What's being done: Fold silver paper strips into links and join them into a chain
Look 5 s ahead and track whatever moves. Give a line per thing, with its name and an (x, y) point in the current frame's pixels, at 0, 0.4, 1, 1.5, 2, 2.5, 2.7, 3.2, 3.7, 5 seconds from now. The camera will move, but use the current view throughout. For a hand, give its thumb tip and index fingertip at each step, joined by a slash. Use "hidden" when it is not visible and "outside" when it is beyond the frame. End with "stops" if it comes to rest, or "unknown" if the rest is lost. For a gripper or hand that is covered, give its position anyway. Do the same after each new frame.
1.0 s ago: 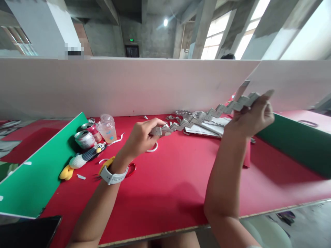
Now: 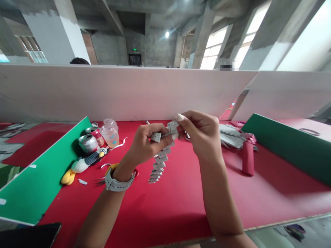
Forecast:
silver zigzag paper chain: (162, 155) (172, 186) (173, 162) (169, 153) (168, 151) (168, 151) (167, 143) (169, 147) (171, 155) (167, 153)
folded silver paper link: (157, 137) (162, 137) (147, 126) (149, 124) (149, 127) (149, 128) (152, 131) (153, 136) (153, 123) (153, 126)
left hand: (179, 137)/(167, 144) (177, 141)/(172, 148) (158, 123)/(162, 110) (160, 123)/(161, 114) (158, 127)/(156, 117) (158, 127)/(156, 117) (157, 130)/(156, 117) (161, 131)/(155, 124) (158, 123)/(160, 120) (157, 119)/(150, 117)
right hand: (178, 115)/(179, 126) (180, 130)/(166, 132) (170, 112)/(166, 111) (170, 114)/(166, 116) (167, 115)/(163, 119) (168, 115)/(165, 119) (171, 114)/(168, 117) (175, 114)/(169, 118) (173, 112)/(170, 114) (169, 111)/(169, 114)

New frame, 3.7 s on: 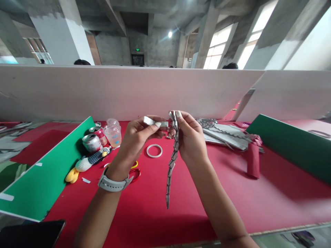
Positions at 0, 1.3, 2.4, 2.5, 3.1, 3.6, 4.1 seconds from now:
silver zigzag paper chain: (174, 156) (170, 154) (172, 149) (167, 147) (163, 160) (162, 150) (164, 148)
folded silver paper link: (156, 123) (156, 126) (162, 126) (160, 126) (162, 122) (160, 123) (157, 130)
left hand: (161, 124)/(163, 120) (160, 120)/(153, 117) (161, 128)/(164, 132) (160, 128)/(164, 130) (163, 124)/(166, 122) (160, 124)/(166, 127) (156, 129)/(158, 138)
right hand: (176, 113)/(173, 114) (172, 112)/(172, 114) (165, 125)/(168, 123) (165, 131)/(169, 125) (169, 127)/(169, 123) (167, 124)/(168, 120) (164, 127)/(165, 122)

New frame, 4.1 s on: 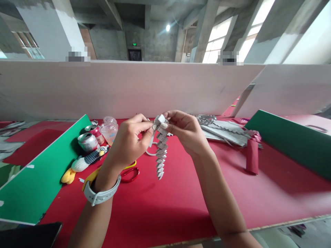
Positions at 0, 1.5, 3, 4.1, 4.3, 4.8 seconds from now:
silver zigzag paper chain: (162, 147) (160, 147) (182, 173) (174, 159) (173, 159) (173, 156)
left hand: (154, 127)/(156, 137) (156, 129)/(158, 132) (163, 140)/(170, 139) (162, 122)/(156, 129) (162, 121)/(156, 128) (165, 133)/(156, 134)
right hand: (162, 125)/(163, 119) (166, 131)/(159, 123) (173, 129)/(162, 111) (171, 122)/(163, 111) (171, 122)/(162, 111) (166, 130)/(155, 120)

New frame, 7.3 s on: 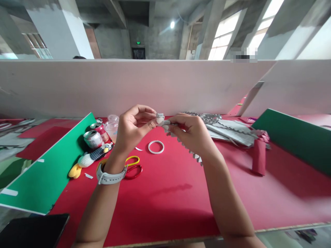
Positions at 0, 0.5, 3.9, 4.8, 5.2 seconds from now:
silver zigzag paper chain: (178, 138) (173, 142) (120, 140) (113, 134) (115, 137)
bunch of loose silver paper links: hidden hidden (163, 124) (145, 124) (164, 131)
left hand: (165, 123)/(155, 116) (164, 119)/(161, 121) (107, 124)/(109, 121) (103, 122)/(103, 124) (106, 123)/(106, 125)
right hand: (168, 127)/(163, 128) (162, 128)/(157, 130) (174, 124)/(184, 119) (144, 123)/(144, 121) (169, 137)/(165, 135)

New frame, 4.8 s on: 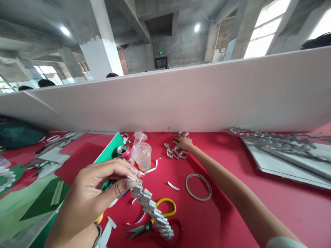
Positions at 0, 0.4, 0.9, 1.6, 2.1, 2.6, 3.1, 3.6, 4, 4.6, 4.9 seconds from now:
silver zigzag paper chain: (151, 208) (153, 217) (154, 230) outside hidden outside outside outside (242, 219) (162, 219) (186, 224)
white tape ring: (199, 187) (199, 187) (199, 187) (199, 187) (173, 164) (175, 166) stops
bunch of loose silver paper links: (177, 147) (217, 170) (307, 242) outside outside stops
folded silver paper link: hidden hidden hidden hidden hidden (238, 197) (253, 185) hidden (290, 215) outside outside
left hand: (133, 176)/(133, 183) (137, 181)/(137, 184) (141, 188)/(142, 192) (153, 234)/(151, 231) unknown
right hand: (174, 141)/(172, 138) (214, 168)/(206, 162) (158, 157)/(156, 148) (226, 206)/(216, 184) (198, 176)/(194, 162) (232, 191)/(245, 197) (253, 189)/(241, 172) unknown

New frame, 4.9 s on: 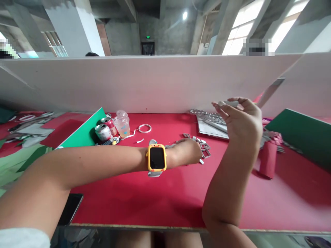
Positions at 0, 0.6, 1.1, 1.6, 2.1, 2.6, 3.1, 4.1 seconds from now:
silver zigzag paper chain: (145, 149) (173, 147) (163, 151) (152, 134) (153, 137) (153, 139) (157, 137) (158, 139)
folded silver paper link: (229, 104) (227, 104) (203, 105) (169, 107) (164, 110) (166, 110) (169, 107) (170, 111)
right hand: (221, 107)/(232, 103) (219, 104)/(223, 101) (203, 106)/(201, 101) (172, 106)/(171, 105) (165, 112)/(166, 105) (167, 116)/(167, 101) (175, 109)/(171, 105) (175, 111)/(169, 108)

